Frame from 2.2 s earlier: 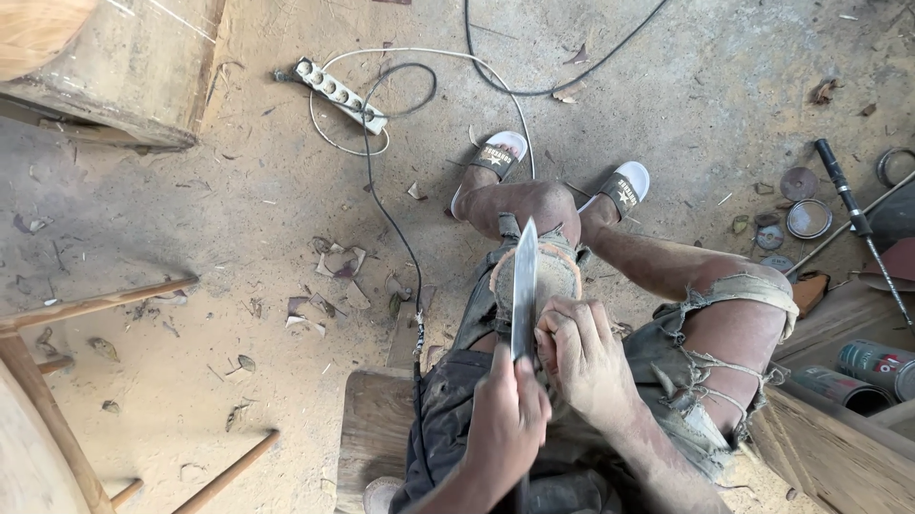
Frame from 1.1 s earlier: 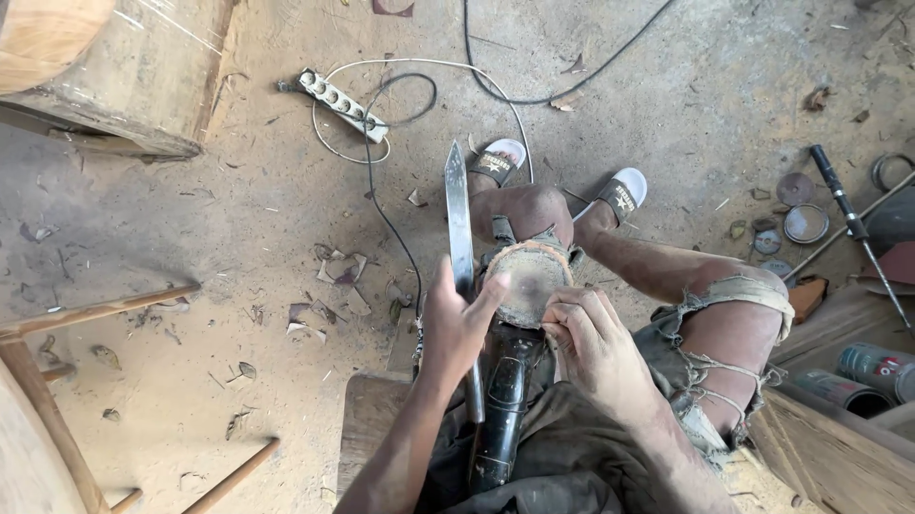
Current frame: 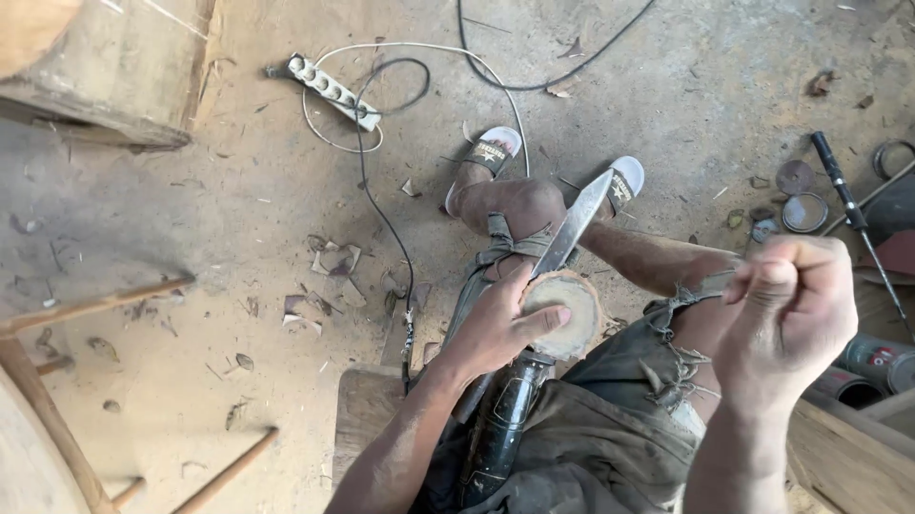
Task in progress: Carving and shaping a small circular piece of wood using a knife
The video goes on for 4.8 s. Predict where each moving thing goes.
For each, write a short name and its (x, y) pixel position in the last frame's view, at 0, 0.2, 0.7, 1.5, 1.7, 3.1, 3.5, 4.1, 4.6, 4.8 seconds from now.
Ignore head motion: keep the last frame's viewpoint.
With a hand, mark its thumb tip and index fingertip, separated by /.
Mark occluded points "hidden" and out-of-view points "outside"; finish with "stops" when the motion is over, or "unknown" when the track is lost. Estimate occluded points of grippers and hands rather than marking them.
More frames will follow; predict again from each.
long pointed knife with dark handle: (555, 257) (534, 255) (500, 248) (501, 248) (507, 250) (500, 256) (499, 253) (507, 283) (479, 284) (484, 278)
black angle grinder with round sanding disc: (523, 380) (518, 375) (516, 360) (513, 365) (515, 365) (511, 366) (510, 364) (509, 387) (498, 378) (505, 371)
left hand: (559, 316)/(553, 275) (549, 306)/(528, 271) (507, 287)/(498, 273) (503, 272)/(484, 291) (503, 272)/(484, 296) (491, 277)/(475, 279) (495, 274)/(473, 292) (503, 324)/(481, 325) (499, 334)/(461, 326) (510, 323)/(473, 322)
right hand: (763, 251)/(730, 267) (662, 273)/(684, 253) (541, 314)/(555, 260) (542, 277)/(520, 257) (532, 274)/(518, 260) (507, 263)/(506, 277) (506, 271)/(501, 279) (494, 282)/(489, 279) (508, 277)/(500, 283) (521, 261)/(513, 278)

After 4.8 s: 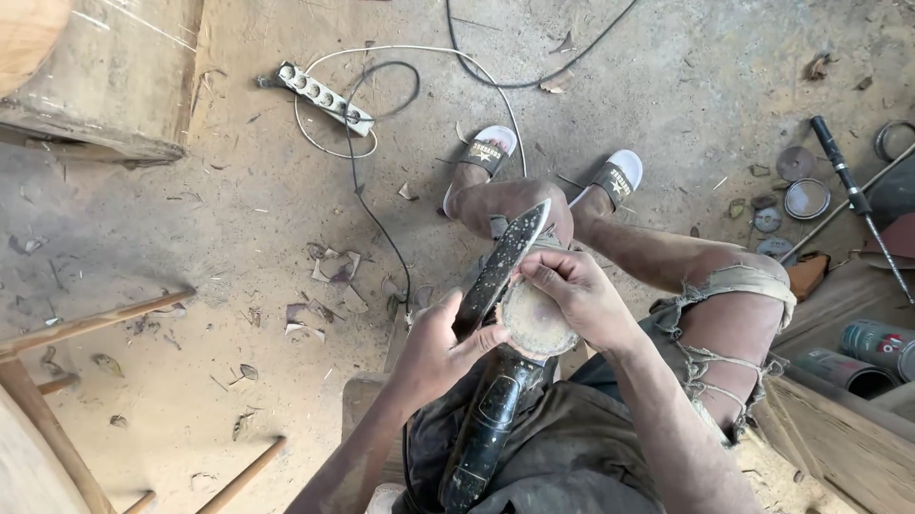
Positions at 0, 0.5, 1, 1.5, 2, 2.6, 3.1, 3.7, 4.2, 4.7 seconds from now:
long pointed knife with dark handle: (485, 287) (503, 275) (517, 308) (471, 267) (493, 302) (558, 282) (558, 283) (557, 276) (533, 244) (550, 257)
left hand: (511, 334)/(473, 332) (513, 308)/(496, 317) (522, 345)/(509, 349) (495, 301)/(485, 301) (511, 332)/(480, 342) (558, 306)/(516, 282) (565, 312)/(519, 288) (559, 292)/(511, 289) (525, 270)/(498, 278) (557, 275)/(561, 236)
right hand: (522, 271)/(514, 288) (564, 286)/(542, 268) (527, 358)/(569, 282) (546, 331)/(541, 328) (505, 351)/(512, 286) (525, 313)/(509, 291) (521, 345)/(494, 322) (532, 311)/(514, 307) (526, 308)/(509, 301) (536, 286)/(524, 273)

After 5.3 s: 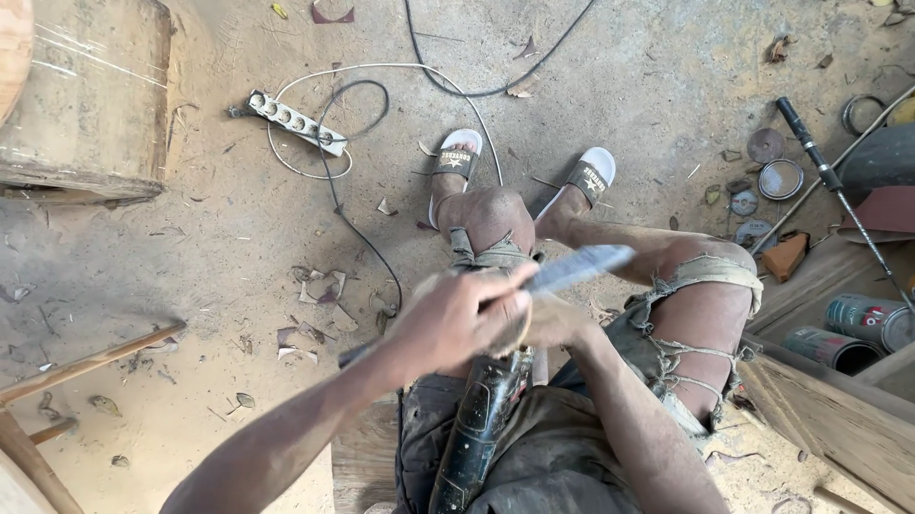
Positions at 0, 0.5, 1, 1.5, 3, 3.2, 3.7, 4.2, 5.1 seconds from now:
long pointed knife with dark handle: (536, 281) (510, 248) (508, 243) (481, 272) (460, 291) (462, 284) (461, 281) (467, 285) (437, 308)
left hand: (529, 301)/(527, 278) (503, 261)/(502, 231) (500, 259)/(502, 234) (467, 293)/(472, 267) (456, 325)/(452, 295) (449, 316)/(451, 285) (461, 313)/(447, 274) (462, 314)/(452, 280) (444, 346)/(451, 326)
right hand: (521, 300)/(511, 278) (506, 331)/(496, 291) (506, 339)/(497, 290) (509, 341)/(501, 283) (488, 340)/(477, 297) (490, 328)/(488, 301) (483, 310)/(494, 307) (499, 328)/(494, 293) (538, 335)/(529, 293)

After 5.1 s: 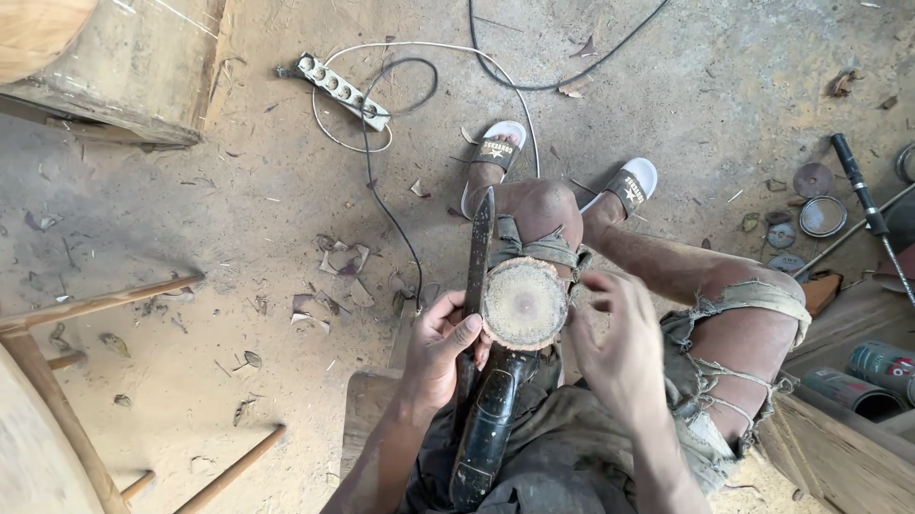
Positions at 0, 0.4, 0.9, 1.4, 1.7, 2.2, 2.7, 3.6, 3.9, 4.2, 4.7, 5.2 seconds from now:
long pointed knife with dark handle: (475, 286) (509, 291) (498, 300) (508, 312) (514, 305) (519, 316) (521, 314) (527, 316) (516, 380) (531, 351) (500, 266) (530, 256)
black angle grinder with round sanding disc: (502, 374) (507, 387) (504, 393) (515, 391) (522, 392) (530, 385) (561, 283) (563, 283) (505, 353) (509, 347) (521, 373) (523, 371)
left hand: (478, 324)/(484, 306) (504, 325)/(504, 304) (501, 345)/(503, 329) (503, 366)/(497, 355) (515, 362)/(513, 346) (517, 380)/(512, 362) (520, 380)/(510, 367) (524, 388)/(514, 371) (513, 432)/(504, 407) (525, 407)/(518, 390) (532, 310)/(509, 305) (565, 302)/(536, 289)
right hand: (572, 328)/(570, 284) (516, 338)/(532, 319) (513, 331)/(521, 317) (533, 341)/(529, 327) (535, 336)/(536, 325) (538, 335)/(537, 324) (536, 333)/(535, 322) (536, 339)/(535, 332) (541, 336)/(543, 332) (548, 331)/(551, 330) (550, 334)/(552, 334) (544, 336)/(552, 325)

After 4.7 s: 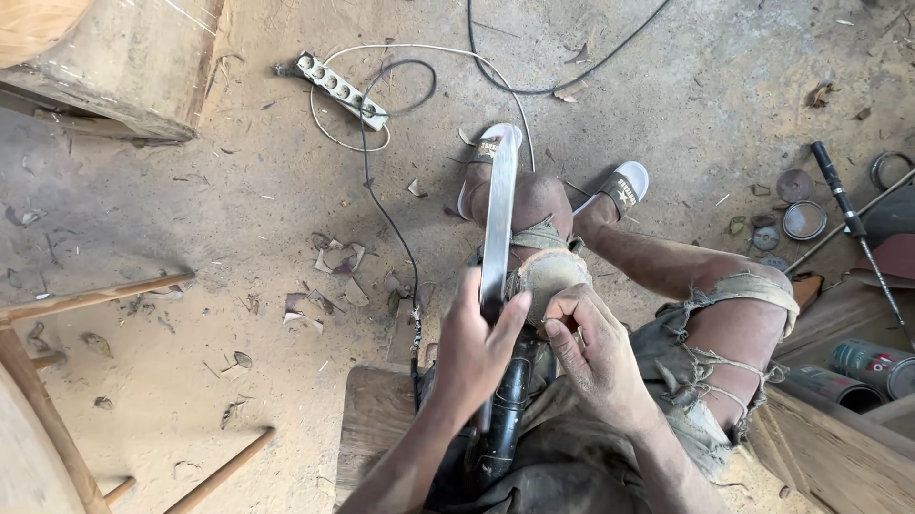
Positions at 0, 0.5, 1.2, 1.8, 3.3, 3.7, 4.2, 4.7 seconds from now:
long pointed knife with dark handle: (495, 260) (524, 250) (515, 247) (488, 278) (514, 306) (516, 306) (519, 312) (517, 329)
black angle grinder with round sanding disc: (518, 364) (519, 364) (520, 366) (512, 366) (547, 284) (549, 281) (554, 281) (501, 328)
left hand: (526, 303)/(504, 299) (559, 294)/(530, 283) (541, 290)/(521, 286) (496, 323)/(500, 322) (524, 358)/(526, 351) (525, 360)/(523, 351) (527, 367)/(523, 359) (527, 387)/(519, 378)
right hand: (545, 325)/(547, 325) (539, 328)/(546, 317) (618, 294)/(648, 266) (528, 340)/(536, 322) (532, 340)/(537, 321) stops

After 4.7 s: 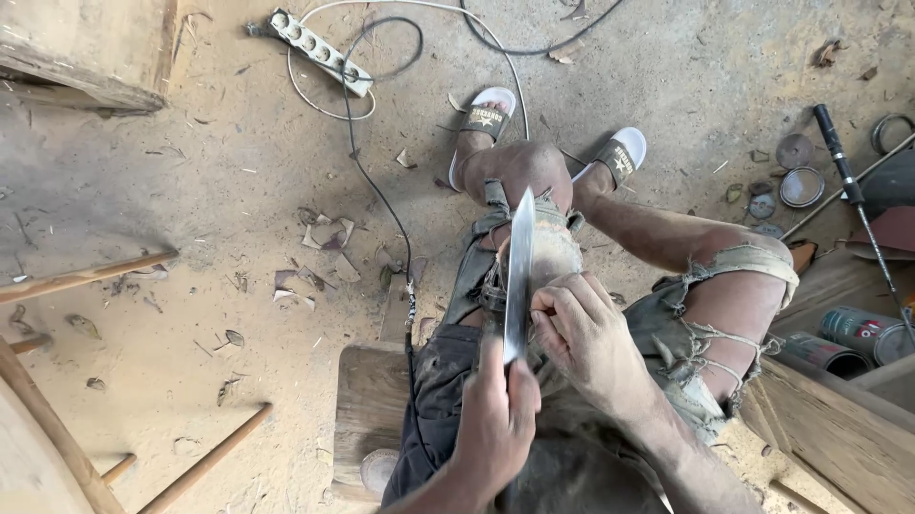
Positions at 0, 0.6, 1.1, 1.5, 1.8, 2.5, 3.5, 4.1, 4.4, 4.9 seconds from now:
long pointed knife with dark handle: (515, 311) (514, 356) (517, 325) (515, 331) (519, 370) (529, 294) (546, 307) (572, 281) (577, 320) (557, 306)
black angle grinder with round sanding disc: (499, 311) (491, 337) (492, 325) (491, 330) (494, 342) (494, 314) (497, 336) (502, 337) (510, 345) (511, 339)
left hand: (525, 371)/(517, 362) (521, 400)/(518, 398) (524, 380)/(520, 379) (522, 389)/(518, 385) (522, 416)/(517, 396) (533, 351)/(522, 349) (547, 359)/(538, 354) (572, 342)/(563, 341) (568, 374)/(560, 365) (552, 367)/(545, 373)
right hand: (534, 319)/(535, 306) (535, 320)/(537, 309) (539, 320)/(538, 311) (536, 319)/(536, 310) (539, 318)/(542, 314) (552, 313)/(554, 314) (559, 326)/(571, 300) (582, 298)/(586, 296) (600, 293)/(604, 290) (609, 287)/(613, 290)

